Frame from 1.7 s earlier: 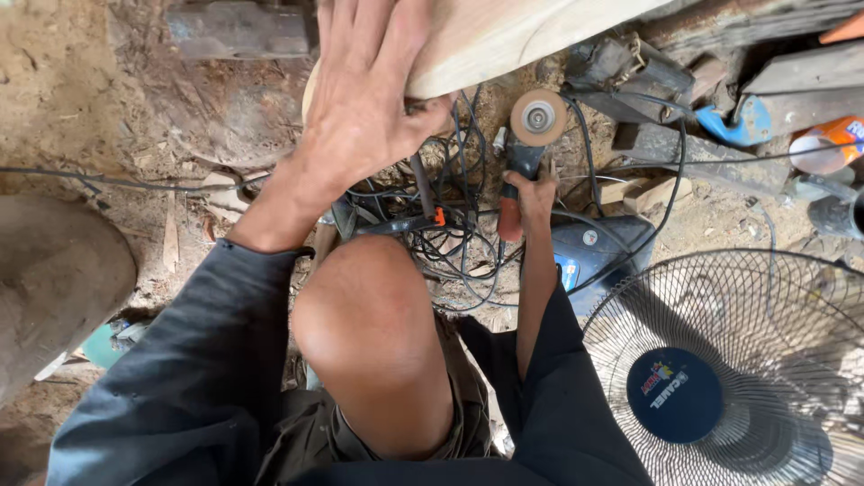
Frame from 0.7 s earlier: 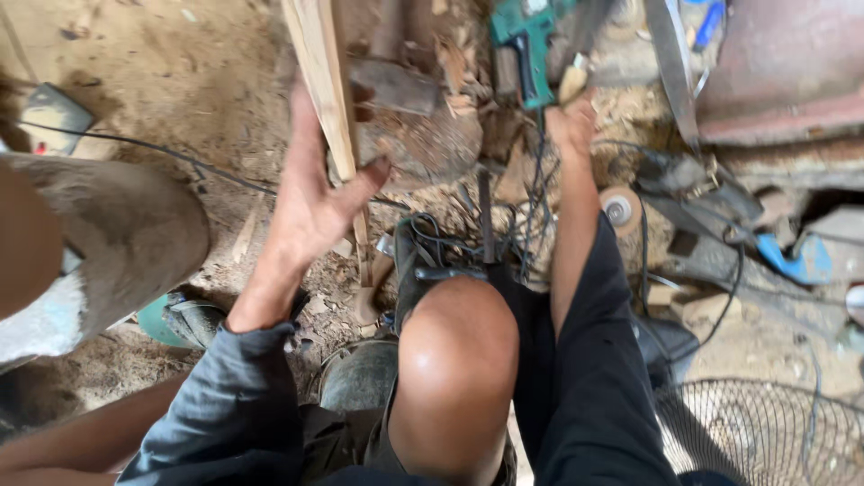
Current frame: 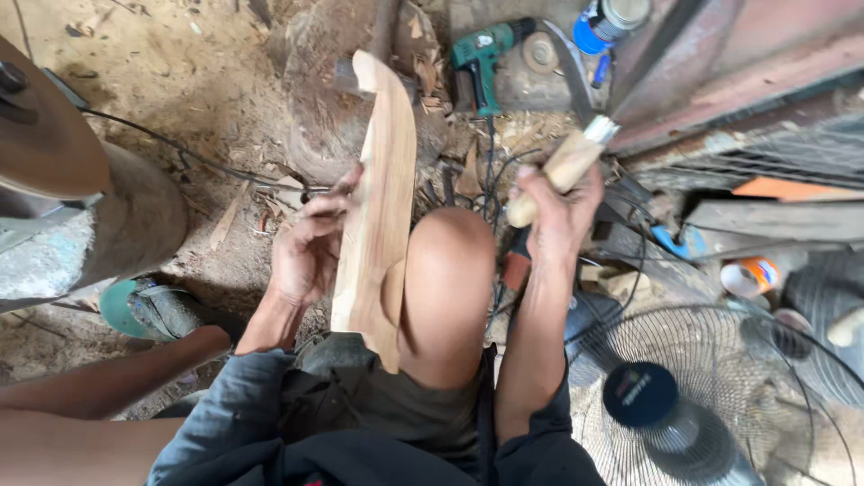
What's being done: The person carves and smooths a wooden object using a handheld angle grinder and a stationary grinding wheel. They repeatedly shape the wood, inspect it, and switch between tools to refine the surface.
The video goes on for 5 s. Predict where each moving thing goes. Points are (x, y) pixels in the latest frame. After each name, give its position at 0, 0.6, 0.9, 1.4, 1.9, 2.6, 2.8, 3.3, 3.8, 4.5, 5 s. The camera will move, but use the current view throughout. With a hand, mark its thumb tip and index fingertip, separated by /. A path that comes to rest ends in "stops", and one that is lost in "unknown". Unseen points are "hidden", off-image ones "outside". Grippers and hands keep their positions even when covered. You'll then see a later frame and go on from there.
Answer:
wooden knife sheath: (378, 216) (281, 87) (292, 52) (288, 53) (345, 135) (312, 170) (321, 186) (313, 193) (302, 197) (334, 180) (349, 158)
large knife with pale wooden handle: (614, 115) (472, 257) (450, 285) (441, 303) (393, 272) (360, 306) (366, 310) (383, 309) (397, 322) (386, 314) (361, 266)
left hand: (334, 226)/(344, 199) (227, 58)/(289, 51) (224, 7)/(303, 8) outside/(277, 9) (319, 119)/(339, 98) (267, 159)/(336, 106) (264, 173)/(339, 116) (321, 158)/(254, 115) (369, 203)/(230, 140) (355, 168)/(264, 117) (359, 147)/(306, 111)
right hand: (527, 168)/(554, 147) (450, 382)/(474, 365) (464, 419)/(489, 402) (470, 436)/(489, 401) (390, 334)/(421, 297) (367, 361)/(378, 350) (372, 360)/(382, 357) (386, 397)/(409, 332) (377, 386)/(402, 325) (376, 387)/(392, 337) (351, 318)/(373, 292)

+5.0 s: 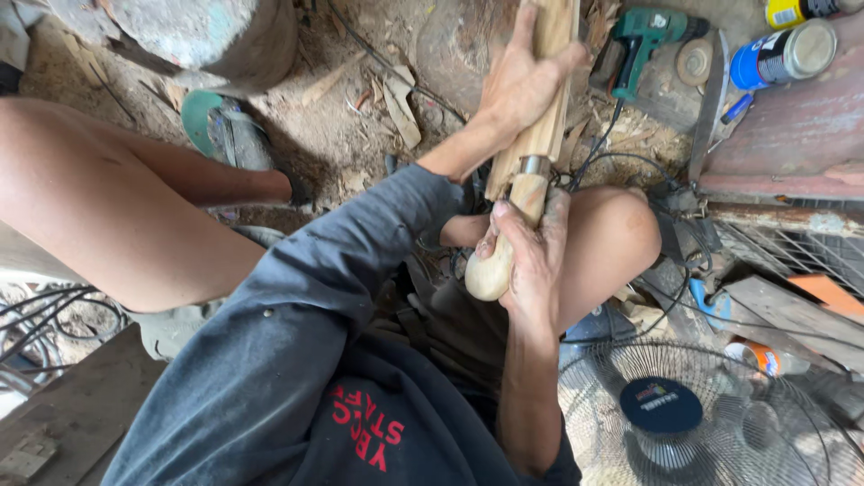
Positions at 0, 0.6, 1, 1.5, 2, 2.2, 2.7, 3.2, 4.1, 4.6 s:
wooden knife sheath: (551, 68) (562, 44) outside outside (475, 25) (485, 12) (525, 38) (484, 64) (454, 109) (442, 143)
large knife with pale wooden handle: (535, 167) (629, 115) (568, 127) outside outside outside outside stops
orange and black angle grinder: (644, 204) (644, 204) (644, 204) (644, 204) (644, 204) (644, 204) (636, 231) (617, 230) (784, 119) (654, 97)
left hand: (583, 58)/(532, 2) (589, 54)/(544, 19) outside outside (471, 29)/(453, 21) (487, 28)/(448, 13) (521, 53)/(507, 5) (515, 57)/(515, 23) (488, 174)/(451, 61) (479, 167)/(457, 73)
right hand: (500, 210)/(526, 198) (516, 157)/(523, 153) (498, 240)/(499, 210) (657, 175)/(690, 159) (543, 66)/(556, 40) (525, 61)/(540, 49) (632, 212)/(665, 252) (600, 227)/(593, 231) (858, 120)/(844, 74) (693, 70)/(647, 40)

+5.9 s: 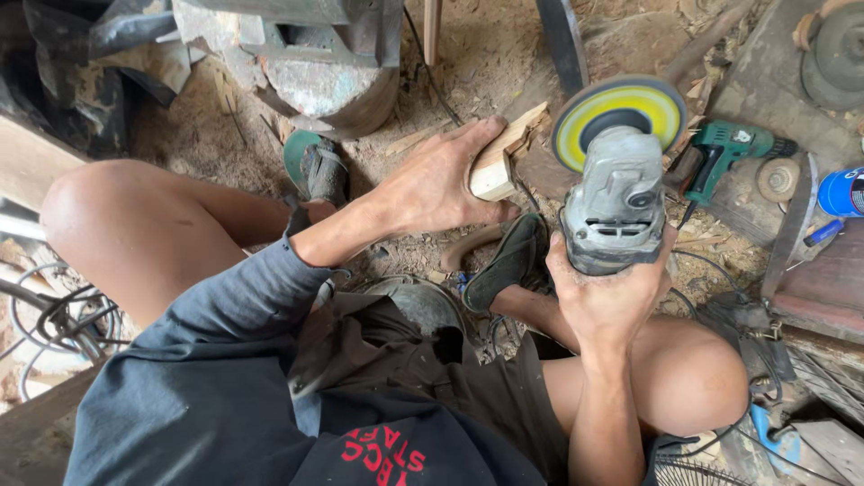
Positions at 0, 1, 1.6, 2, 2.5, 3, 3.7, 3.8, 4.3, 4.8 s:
orange and black angle grinder: (614, 209) (579, 210) (575, 212) (573, 210) (598, 211) (581, 210) (597, 215) (587, 213) (578, 212) (618, 212)
left hand: (510, 216)/(507, 124) (512, 222)/(509, 142) (510, 223)/(510, 143) (509, 221)/(508, 148) (514, 220)/(509, 128) (509, 224)/(510, 149) stops
right hand: (557, 236)/(631, 211) (535, 252)/(600, 228) (533, 256)/(603, 230) (534, 257)/(604, 232) (550, 248)/(623, 236) (543, 256)/(613, 226) (550, 250)/(624, 234) (547, 256)/(618, 235) (541, 259)/(610, 230) (563, 251)/(641, 235)

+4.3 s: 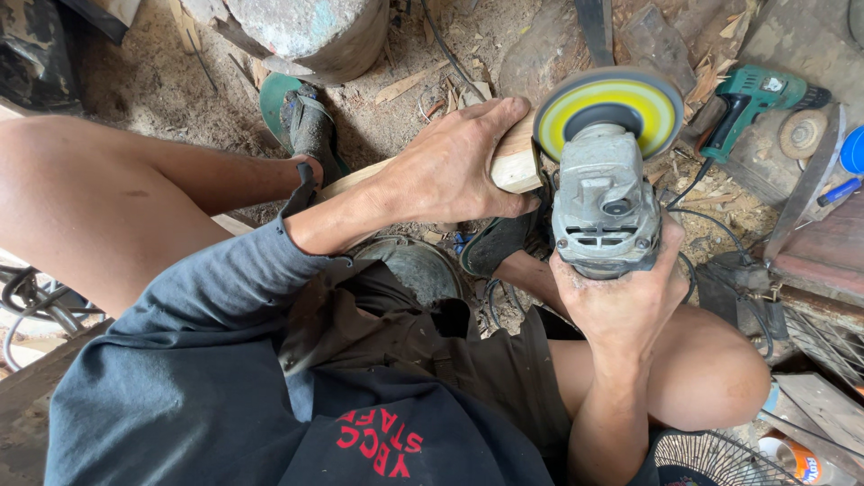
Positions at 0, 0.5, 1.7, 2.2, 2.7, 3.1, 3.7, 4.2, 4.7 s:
wooden knife sheath: (508, 162) (504, 160) (503, 158) (503, 158) (503, 159) (502, 162) (473, 141) (438, 177) (431, 187)
orange and black angle grinder: (606, 200) (656, 202) (657, 203) (621, 200) (618, 198) (652, 197) (697, 194) (624, 201) (581, 204)
left hand: (528, 209)/(529, 119) (525, 210)/(525, 119) (529, 208)/(530, 110) (525, 207)/(528, 117) (525, 209)/(526, 121) (523, 212)/(526, 112) (497, 167)/(479, 62) (477, 104)/(492, 125) (499, 107)/(494, 143)
right hand: (557, 246)/(638, 216) (582, 238)/(674, 223) (582, 238)/(669, 219) (565, 240)/(641, 219) (562, 243)/(640, 222) (582, 234)/(665, 219) (611, 233)/(695, 200) (562, 238)/(644, 218) (533, 248)/(609, 225)

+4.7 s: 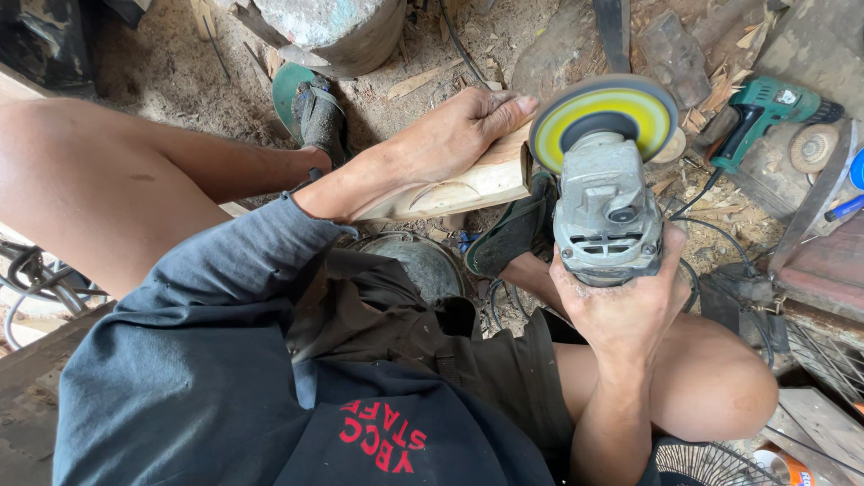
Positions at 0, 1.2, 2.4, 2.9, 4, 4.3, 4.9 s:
wooden knife sheath: (452, 182) (459, 180) (478, 168) (455, 188) (467, 119) (467, 118) (469, 108)
orange and black angle grinder: (606, 209) (635, 209) (695, 204) (703, 199) (583, 212) stops
left hand: (529, 106)/(519, 142) (527, 106)/(522, 142) (468, 127)/(492, 130) (452, 111)/(472, 131) (480, 162)/(496, 128) (493, 167)/(495, 132) (492, 164)/(490, 135)
right hand: (553, 251)/(634, 232) (572, 244)/(656, 225) (612, 232)/(691, 192) (621, 223)/(681, 191) (537, 263)/(595, 213) (534, 264)/(594, 213) (537, 267)/(593, 227)

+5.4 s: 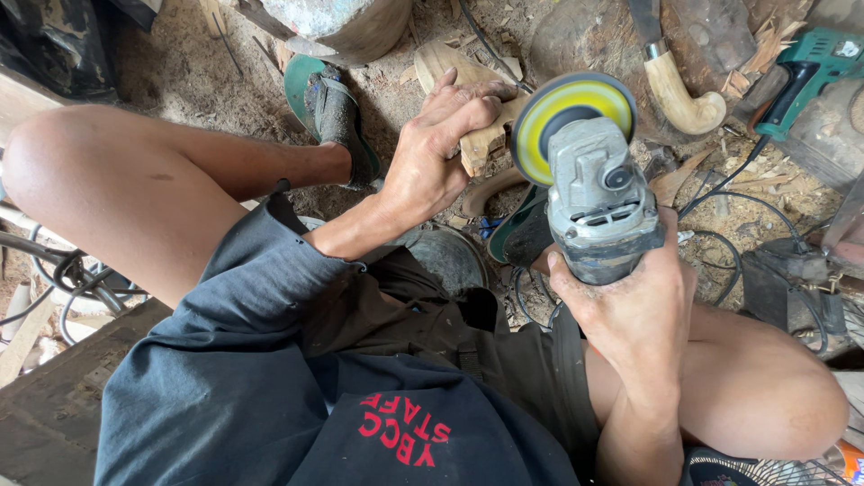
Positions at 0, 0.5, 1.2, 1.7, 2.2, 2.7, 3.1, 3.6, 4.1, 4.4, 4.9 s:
wooden knife sheath: (475, 94) (476, 93) (475, 94) (479, 125) (468, 161) (465, 156) (482, 125) (491, 123) (686, 64) (688, 59) (726, 74)
orange and black angle grinder: (601, 203) (598, 204) (596, 201) (640, 199) (686, 208) (679, 205) (620, 202) (681, 197) outside outside outside
left hand: (500, 151)/(494, 114) (499, 142)/(489, 117) (501, 165)/(499, 123) (479, 147)/(488, 119) (499, 138)/(495, 86) (497, 131)/(492, 89) (472, 137)/(501, 101) (457, 155)/(496, 113) (629, 107)/(678, 114) (622, 84)/(672, 82) (723, 296)/(767, 244)
right hand: (552, 257)/(617, 208) (552, 258)/(615, 216) (548, 255)/(613, 206) (577, 246)/(649, 201) (611, 244)/(682, 193) (605, 245)/(666, 196) (565, 255)/(617, 202) (612, 236)/(654, 191) outside outside outside

